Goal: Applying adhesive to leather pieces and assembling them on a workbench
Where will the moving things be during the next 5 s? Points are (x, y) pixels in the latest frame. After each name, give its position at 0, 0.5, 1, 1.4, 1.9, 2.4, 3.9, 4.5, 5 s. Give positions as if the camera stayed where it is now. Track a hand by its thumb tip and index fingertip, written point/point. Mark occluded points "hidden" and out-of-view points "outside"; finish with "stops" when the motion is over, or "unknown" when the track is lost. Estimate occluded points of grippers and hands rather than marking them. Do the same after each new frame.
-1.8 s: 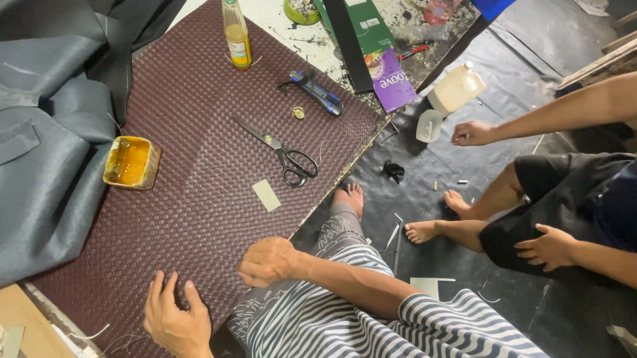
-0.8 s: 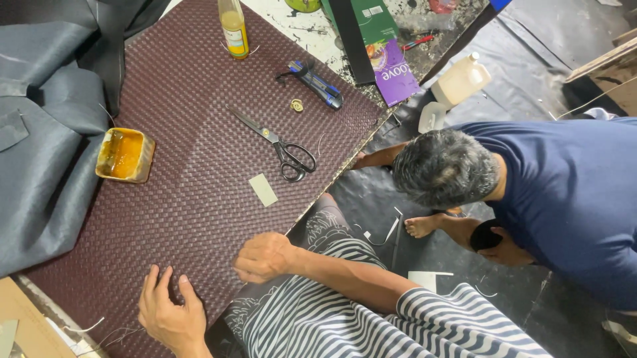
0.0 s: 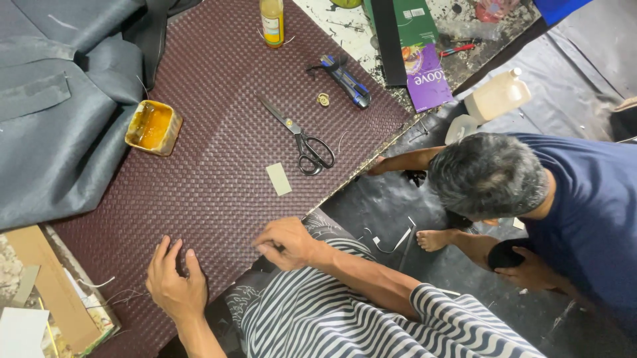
grey leather patch: hidden hidden hidden (438, 165) (471, 156) (287, 205) (144, 124) (154, 130) (152, 128)
left hand: (189, 251)/(179, 242) (188, 253)/(180, 245) (185, 252)/(174, 242) (219, 191)/(212, 181) (222, 194)/(222, 188) (293, 238)/(281, 214) (139, 160)/(152, 164) (106, 182)/(144, 181) (105, 181)/(140, 180)
right hand: (258, 247)/(254, 246) (385, 209)/(382, 207) (391, 183)/(394, 189) (420, 167)/(449, 178) (481, 168)/(484, 170) (308, 202)/(318, 202) (158, 90)/(164, 84) (89, 123)/(117, 75) (85, 129)/(106, 76)

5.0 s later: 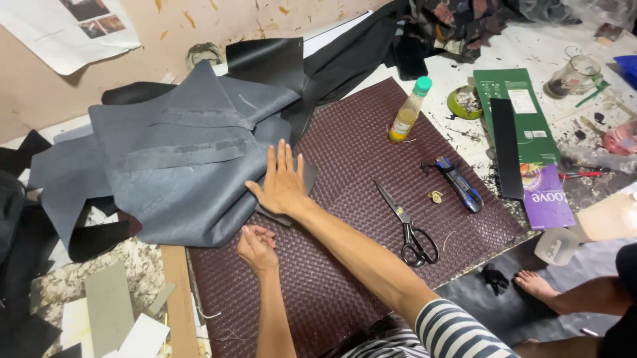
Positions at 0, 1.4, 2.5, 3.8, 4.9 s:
grey leather patch: (291, 194) (443, 127) (447, 131) stops
long grey leather strip: (184, 155) (184, 155) (184, 155) (184, 155) (208, 152)
left hand: (244, 228)/(266, 232) (253, 219)/(272, 227) (300, 219)/(261, 204) (288, 209)/(266, 199) (167, 157)/(165, 160)
right hand: (247, 186)/(272, 150) (423, 140)/(466, 113) (355, 261)/(350, 245) (366, 213)/(365, 218) (347, 205)/(348, 205)

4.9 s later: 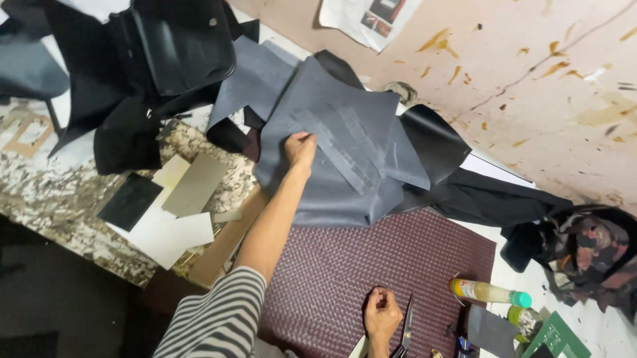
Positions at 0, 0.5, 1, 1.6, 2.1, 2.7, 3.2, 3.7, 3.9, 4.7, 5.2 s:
long grey leather strip: (336, 157) (289, 152) (234, 166) (161, 184) (129, 130) (171, 129) (172, 134) stops
left hand: (314, 137)/(308, 133) (283, 163)/(268, 155) unknown

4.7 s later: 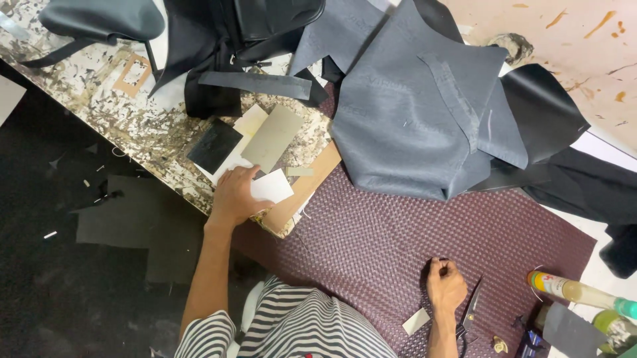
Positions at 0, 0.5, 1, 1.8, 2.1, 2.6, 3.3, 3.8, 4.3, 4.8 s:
large grey-beige cardboard rectangle: (272, 138) (274, 134) (276, 136) (308, 176) stops
black leather rectangle with marked outline: (214, 146) (214, 146) (214, 146) (214, 146) (219, 147) (220, 145) (197, 112) (374, 225) (359, 220) (397, 275)
white L-shaped sheet: (242, 144) (242, 144) (242, 144) (242, 144) (242, 144) (245, 160) (225, 152) (374, 259) (373, 253) (369, 236)
small white card: (273, 187) (271, 192) (271, 192) (275, 211) (267, 206) stops
left hand: (271, 202)/(257, 167) (272, 165)/(245, 133) (270, 164)/(251, 146) (286, 181)/(276, 172) (223, 169)/(185, 147) (223, 171)/(191, 151) (179, 128)/(161, 111) (356, 222)/(355, 215) (340, 213)/(341, 212) (372, 266)/(380, 270)
right hand: (436, 259)/(436, 271) (437, 259)/(436, 270) (437, 259)/(435, 271) (436, 259)/(436, 270) (435, 258)/(435, 269) (435, 259)/(434, 269) (434, 258)/(433, 267) (439, 260)/(438, 266) (405, 267)/(419, 262) (447, 277)/(410, 271)

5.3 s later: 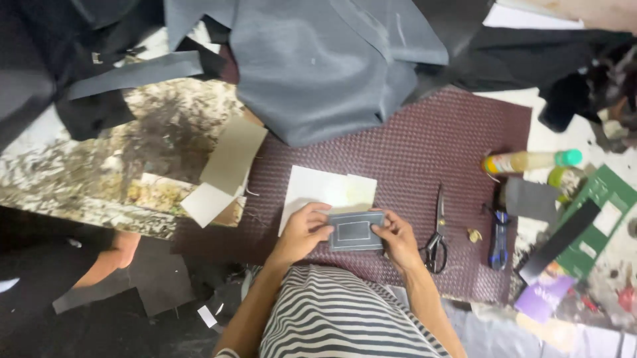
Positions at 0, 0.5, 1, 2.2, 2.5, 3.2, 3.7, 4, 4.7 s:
black leather rectangle with marked outline: (355, 231) (356, 210) (355, 197) (352, 193) (352, 193) (352, 193) (360, 188) (376, 191) (463, 163)
white L-shaped sheet: (323, 194) (323, 194) (323, 194) (323, 194) (323, 194) (323, 194) (323, 194) (323, 194) (350, 202)
left hand: (332, 231)/(329, 206) (334, 207)/(326, 189) (332, 190)/(323, 177) (327, 188)/(319, 181) (328, 189)/(320, 182) (329, 186)/(319, 181) (337, 178)/(324, 172) (336, 180)/(331, 173) (334, 205)/(330, 165)
right hand: (373, 228)/(373, 210) (377, 217)/(378, 208) (376, 204)/(385, 198) (372, 202)/(384, 198) (372, 201)/(385, 198) (373, 201)/(385, 198) (381, 198)/(392, 195) (401, 194)/(403, 182) (469, 175)/(468, 168)

